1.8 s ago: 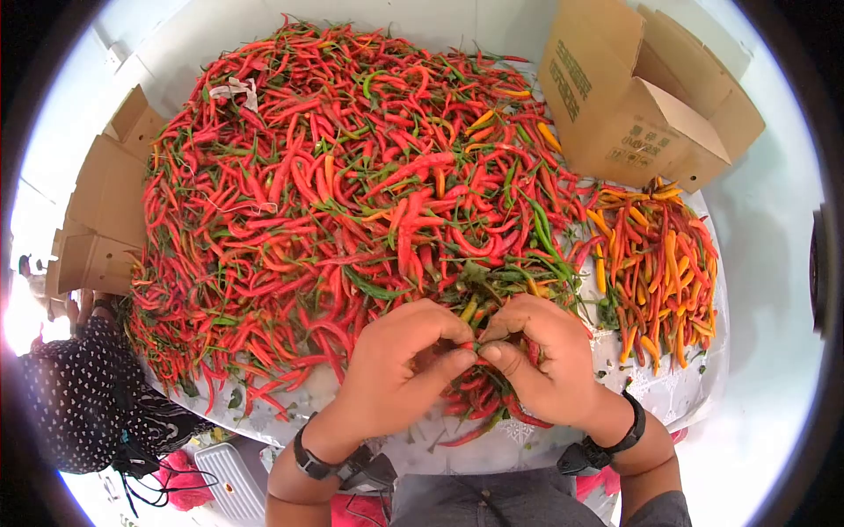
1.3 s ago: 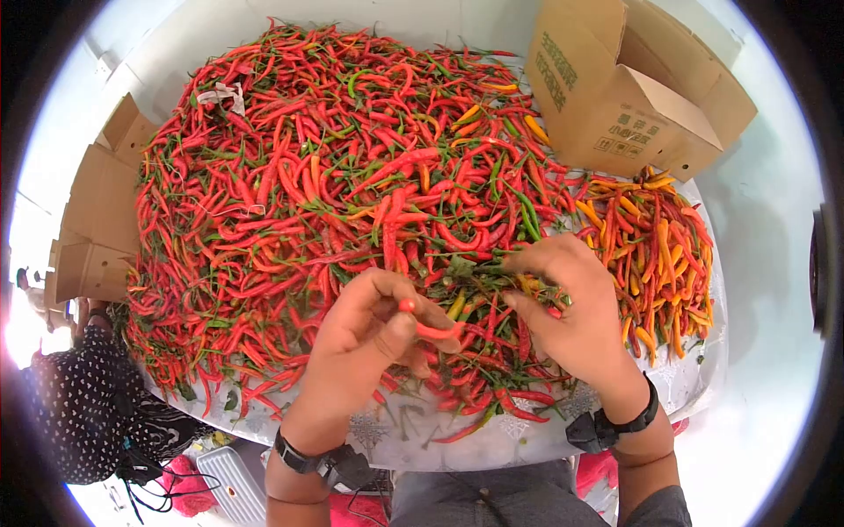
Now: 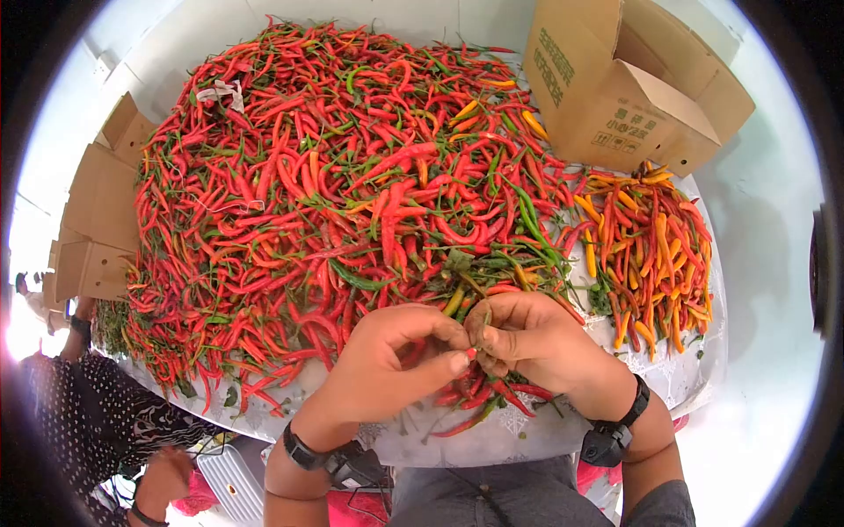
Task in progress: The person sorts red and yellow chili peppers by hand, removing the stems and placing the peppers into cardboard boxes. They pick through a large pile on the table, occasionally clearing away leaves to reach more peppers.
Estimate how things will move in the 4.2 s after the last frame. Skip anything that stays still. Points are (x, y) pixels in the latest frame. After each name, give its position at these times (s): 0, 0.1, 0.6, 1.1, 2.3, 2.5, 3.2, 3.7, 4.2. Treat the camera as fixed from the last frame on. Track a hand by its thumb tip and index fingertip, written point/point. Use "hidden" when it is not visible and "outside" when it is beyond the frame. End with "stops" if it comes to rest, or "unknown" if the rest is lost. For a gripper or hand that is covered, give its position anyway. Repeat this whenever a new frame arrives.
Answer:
red chili pepper: (468, 354) (463, 351) (407, 322) hidden hidden hidden hidden hidden hidden
handful of red chili peppers: hidden hidden hidden (421, 343) (388, 320) (411, 351) (405, 350) (377, 297) (382, 312)
left hand: (464, 359)/(460, 350) (461, 355)/(458, 342) (431, 332)/(428, 318) (473, 357)/(471, 342) (441, 316)/(431, 303) (463, 354)/(453, 336) (452, 356)/(455, 349) (394, 287)/(405, 288) (425, 306)/(419, 294)
right hand: (485, 338)/(477, 341) (481, 335)/(475, 337) (480, 376)/(494, 354) (489, 323)/(491, 315) (481, 330)/(476, 317) (477, 343)/(486, 324) (476, 372)/(481, 361) (474, 251)/(475, 233) (439, 343)/(455, 325)

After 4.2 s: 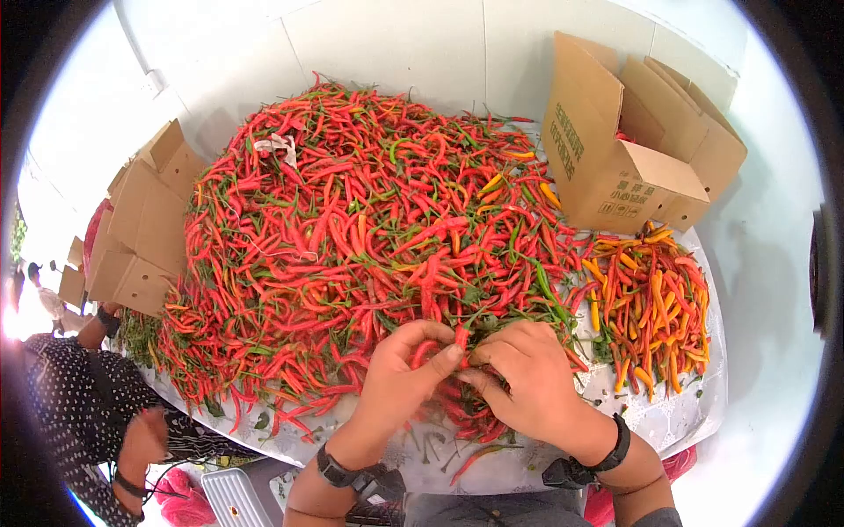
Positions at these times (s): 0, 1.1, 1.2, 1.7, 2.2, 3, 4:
red chili pepper: hidden (448, 379) (446, 378) (402, 356) hidden hidden hidden
red chili pepper: hidden hidden hidden hidden (466, 293) (448, 376) (402, 362)
left hand: (457, 350)/(452, 341) (475, 375)/(478, 376) (473, 375)/(477, 376) (402, 321)/(416, 328) (431, 338)/(438, 336) (477, 383)/(478, 375) (397, 328)/(414, 348)
right hand: (466, 379)/(479, 364) (484, 366)/(485, 369) (481, 363)/(480, 367) (485, 354)/(489, 336) (487, 301)/(491, 286) (485, 361)/(495, 358) (531, 306)/(540, 292)

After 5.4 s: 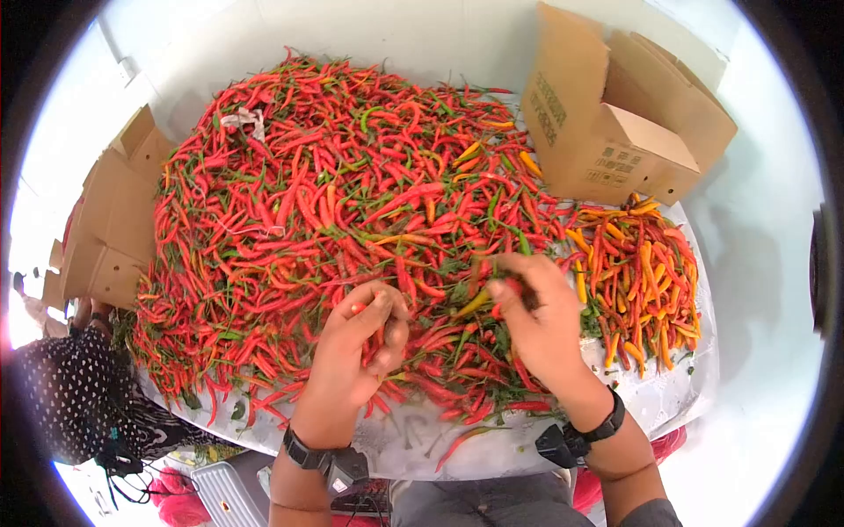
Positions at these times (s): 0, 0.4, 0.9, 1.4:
handful of red chili peppers: (369, 323) (404, 342) (411, 337) (417, 332)
left hand: (383, 293)/(395, 306) (409, 305)/(416, 319) (375, 306)/(415, 290) (353, 301)/(415, 263)
right hand: (493, 291)/(499, 262) (498, 309)/(487, 270) (414, 352)/(422, 310) (431, 350)/(422, 308)

